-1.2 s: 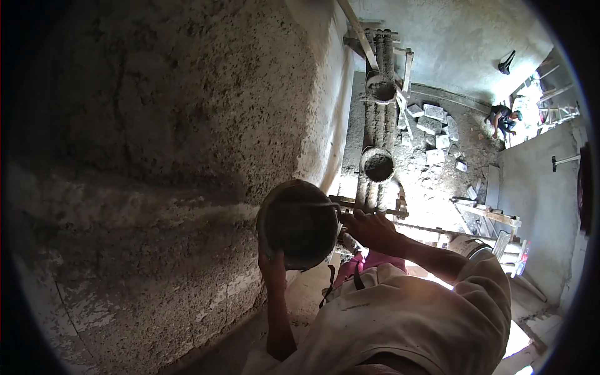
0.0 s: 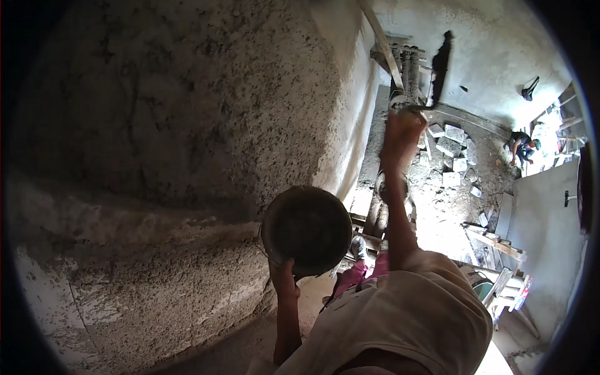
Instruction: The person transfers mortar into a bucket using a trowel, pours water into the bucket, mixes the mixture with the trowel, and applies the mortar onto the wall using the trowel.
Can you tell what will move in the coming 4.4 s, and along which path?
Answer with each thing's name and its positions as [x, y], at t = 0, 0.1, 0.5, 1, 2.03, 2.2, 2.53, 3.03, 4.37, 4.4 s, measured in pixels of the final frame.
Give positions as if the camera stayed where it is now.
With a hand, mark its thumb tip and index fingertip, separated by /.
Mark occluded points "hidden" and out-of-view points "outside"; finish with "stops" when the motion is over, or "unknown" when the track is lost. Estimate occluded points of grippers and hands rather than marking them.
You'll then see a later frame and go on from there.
dark mortar bucket: [306, 231] [309, 235] [299, 226] [321, 197] [359, 225] [358, 232] [347, 220] [315, 198] [334, 217] [335, 215]
pointed metal trowel: [439, 75] [363, 73] [344, 127] [317, 202] [367, 225] [359, 237] [347, 219] [449, 110] [342, 210] [343, 208]
left hand: [293, 260]/[278, 247] [296, 262]/[281, 250] [279, 260]/[271, 252] [290, 224]/[282, 206] [335, 233]/[331, 218] [336, 238]/[330, 225] [319, 230]/[314, 218] [298, 225]/[293, 218] [313, 210]/[310, 210] [312, 210]/[309, 208]
right hand: [388, 120]/[402, 114] [340, 124]/[346, 116] [276, 261]/[271, 238] [354, 240]/[349, 221] [395, 226]/[401, 234] [386, 249]/[381, 254] [373, 242]/[363, 247] [426, 167]/[423, 161] [366, 226]/[368, 218] [365, 225]/[367, 217]

